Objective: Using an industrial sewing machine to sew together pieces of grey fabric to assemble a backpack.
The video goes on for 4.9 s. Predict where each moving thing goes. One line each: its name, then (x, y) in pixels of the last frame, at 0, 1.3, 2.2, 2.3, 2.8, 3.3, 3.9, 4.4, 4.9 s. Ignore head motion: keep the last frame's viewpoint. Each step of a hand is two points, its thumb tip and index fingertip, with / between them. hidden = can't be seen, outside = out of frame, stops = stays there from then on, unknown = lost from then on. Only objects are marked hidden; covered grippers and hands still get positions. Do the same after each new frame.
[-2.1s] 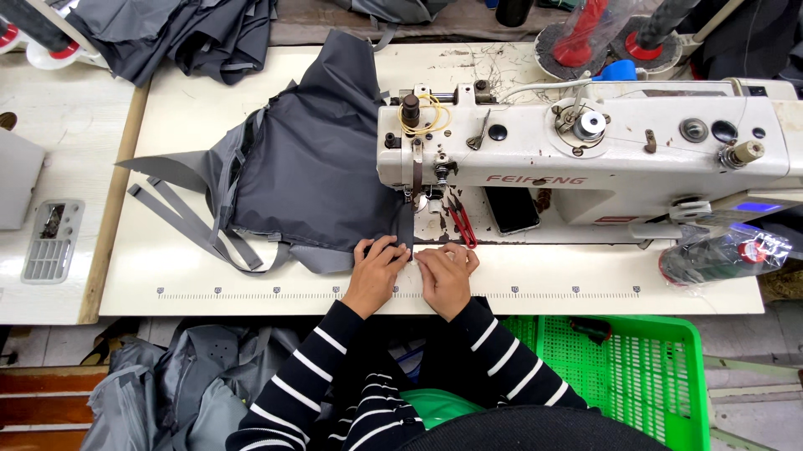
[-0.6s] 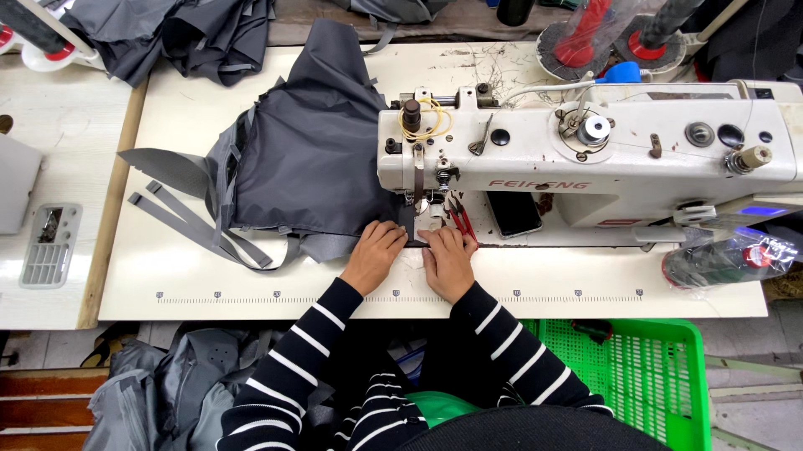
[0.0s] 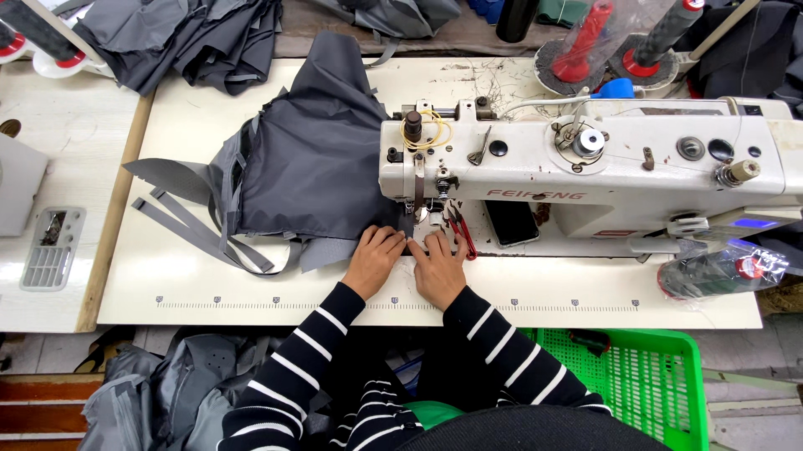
grey backpack assembly with straps: (305, 165) (300, 152) (279, 123) (238, 113) (219, 177) (233, 184) (243, 195) (251, 245) (219, 367)
red thread snips: (462, 233) (462, 233) (443, 230) (431, 238) (339, 246) (356, 261) (411, 273) (451, 282) (451, 282)
left hand: (401, 246)/(407, 240) (394, 220)/(393, 206) (359, 176)/(367, 153) (314, 161)/(316, 148) (292, 227)/(289, 215) (285, 244)/(287, 227) (293, 249)/(293, 233) (193, 299)/(215, 324) (43, 382)/(37, 363)
right hand: (420, 259)/(409, 242) (602, 255)/(616, 233) (440, 234)/(450, 225) (437, 237)/(438, 232) (322, 245)/(325, 230) (344, 260)/(349, 254) (333, 260)/(341, 256) (374, 267)/(379, 238) (338, 283)/(342, 263)

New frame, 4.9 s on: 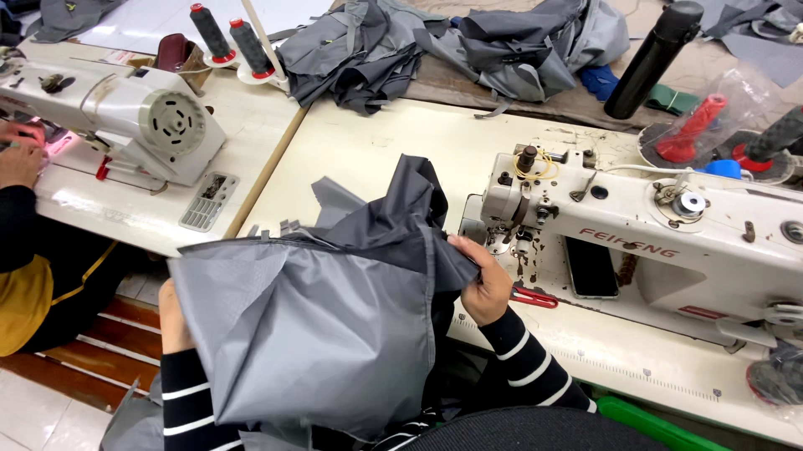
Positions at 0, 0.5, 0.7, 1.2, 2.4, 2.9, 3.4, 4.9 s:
grey backpack assembly with straps: (339, 301) (358, 278) (363, 272) (372, 274) (413, 342) (430, 343) (435, 345) outside
left hand: (214, 277)/(215, 262) (444, 325)/(401, 287) (348, 311)/(357, 269) (271, 290)/(306, 258) (370, 287)/(389, 285) (395, 288)/(411, 287) (401, 303)/(418, 298) (431, 377)/(449, 364)
right hand: (452, 257)/(463, 239) (435, 276)/(409, 273) (430, 297)/(409, 297) (451, 242)/(419, 228) (493, 272)/(471, 277) (514, 273)/(505, 294) (529, 266)/(526, 288) outside

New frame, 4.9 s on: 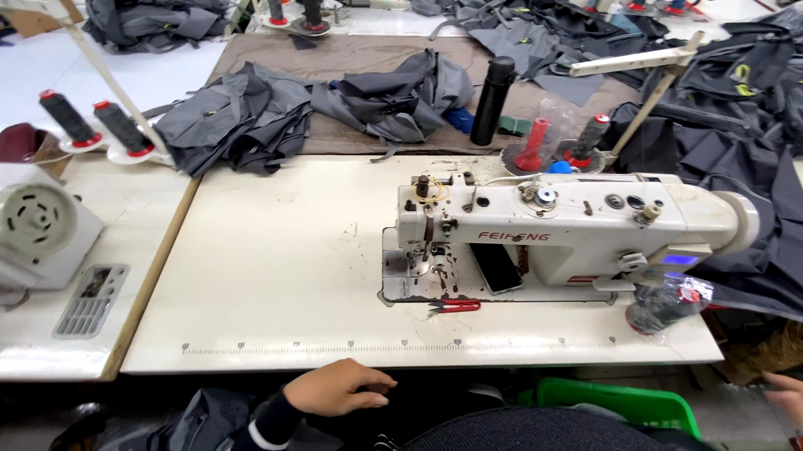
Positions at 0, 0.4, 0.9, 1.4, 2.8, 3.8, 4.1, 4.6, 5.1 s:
grey backpack assembly with straps: hidden outside outside outside (213, 285) (281, 285) (291, 279) (263, 315) (267, 315)
left hand: (382, 404)/(396, 387) outside outside outside outside/(10, 237) (298, 333)/(262, 297) (245, 333)/(190, 337) (187, 377)/(170, 359) (182, 377)/(137, 377)
right hand: (736, 368)/(737, 349) (454, 384)/(433, 371) (379, 378)/(373, 382) (317, 404)/(302, 392) (374, 295)/(357, 287) (349, 277)/(345, 250) (357, 357)/(337, 297) (337, 398)/(307, 396) (448, 357)/(431, 329)

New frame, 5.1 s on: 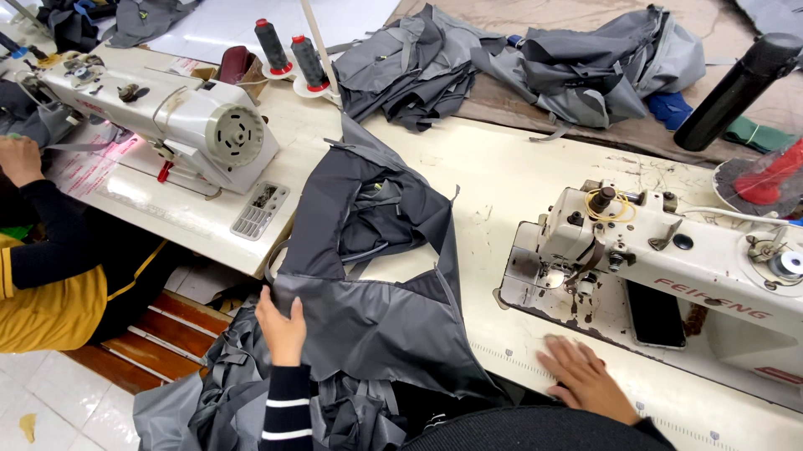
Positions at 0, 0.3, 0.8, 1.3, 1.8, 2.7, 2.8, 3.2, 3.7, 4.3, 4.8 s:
grey backpack assembly with straps: (376, 269) (385, 260) (368, 260) (380, 262) (405, 287) (397, 303) (393, 311) (300, 266) (150, 263) (426, 305) (435, 286)
left hand: (301, 300)/(271, 286) (339, 237)/(290, 227) (302, 255)/(302, 227) (376, 166)/(346, 165) (423, 226)/(421, 242) (406, 320)/(409, 334) (374, 317)/(378, 329) (164, 226)/(190, 246) outside/(5, 25) (465, 217)/(475, 204) (482, 215)/(476, 195)
right hand: (542, 388)/(532, 352) (581, 351)/(576, 327) (436, 256)/(431, 241) (433, 240)/(432, 227) (420, 236)/(415, 214) (435, 303)/(425, 285) (439, 323)/(428, 304) (396, 362)/(395, 293) (267, 449)/(227, 426) (455, 250)/(464, 234) (479, 235)/(475, 236)

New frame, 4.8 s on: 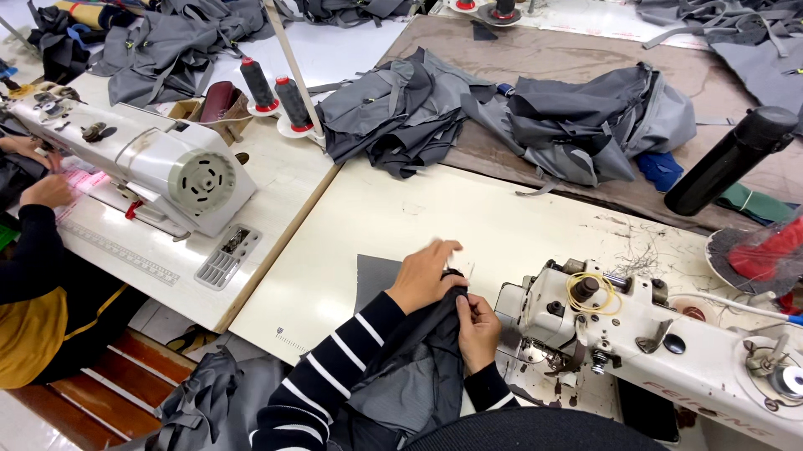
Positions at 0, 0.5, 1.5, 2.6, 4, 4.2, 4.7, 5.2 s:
grey backpack assembly with straps: (408, 357) (409, 352) (415, 310) outside outside outside outside outside
dark grey fabric panel: hidden hidden (418, 90) (382, 403) (419, 430) (421, 428) (426, 417) (421, 412)
left hand: (462, 281)/(457, 259) (431, 306)/(428, 305) (368, 130)/(375, 130) (497, 385)/(492, 362) (515, 359)/(514, 348) (512, 351)/(507, 342) (519, 352)/(511, 339) (515, 364)/(503, 357)
right hand: (460, 298)/(456, 298) (465, 294)/(462, 289) (472, 293)/(467, 294) (505, 343)/(501, 340) (523, 357)/(517, 364) (513, 368)/(513, 369) (519, 367)/(524, 367) (515, 379)/(525, 366)

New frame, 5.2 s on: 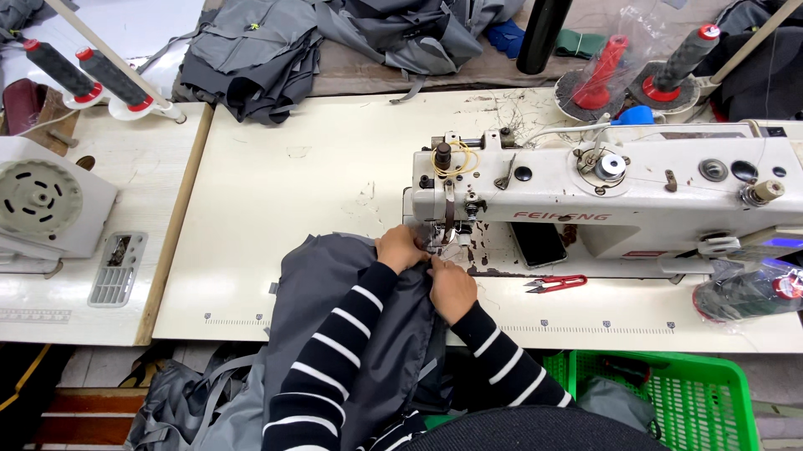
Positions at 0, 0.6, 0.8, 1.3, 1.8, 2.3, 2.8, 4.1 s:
left hand: (425, 253)/(415, 252) (424, 245)/(417, 246) (423, 246)/(416, 246) (423, 240)/(422, 237) (414, 243)/(416, 240) (415, 252)/(417, 249) (416, 234)/(421, 236) (421, 231)/(415, 235)
right hand: (430, 266)/(437, 253) (453, 261)/(443, 251) (451, 263)/(431, 248) (455, 259)/(441, 244) (458, 248)/(456, 249) (446, 259)/(432, 245) (450, 257)/(436, 243) (452, 256)/(439, 243)

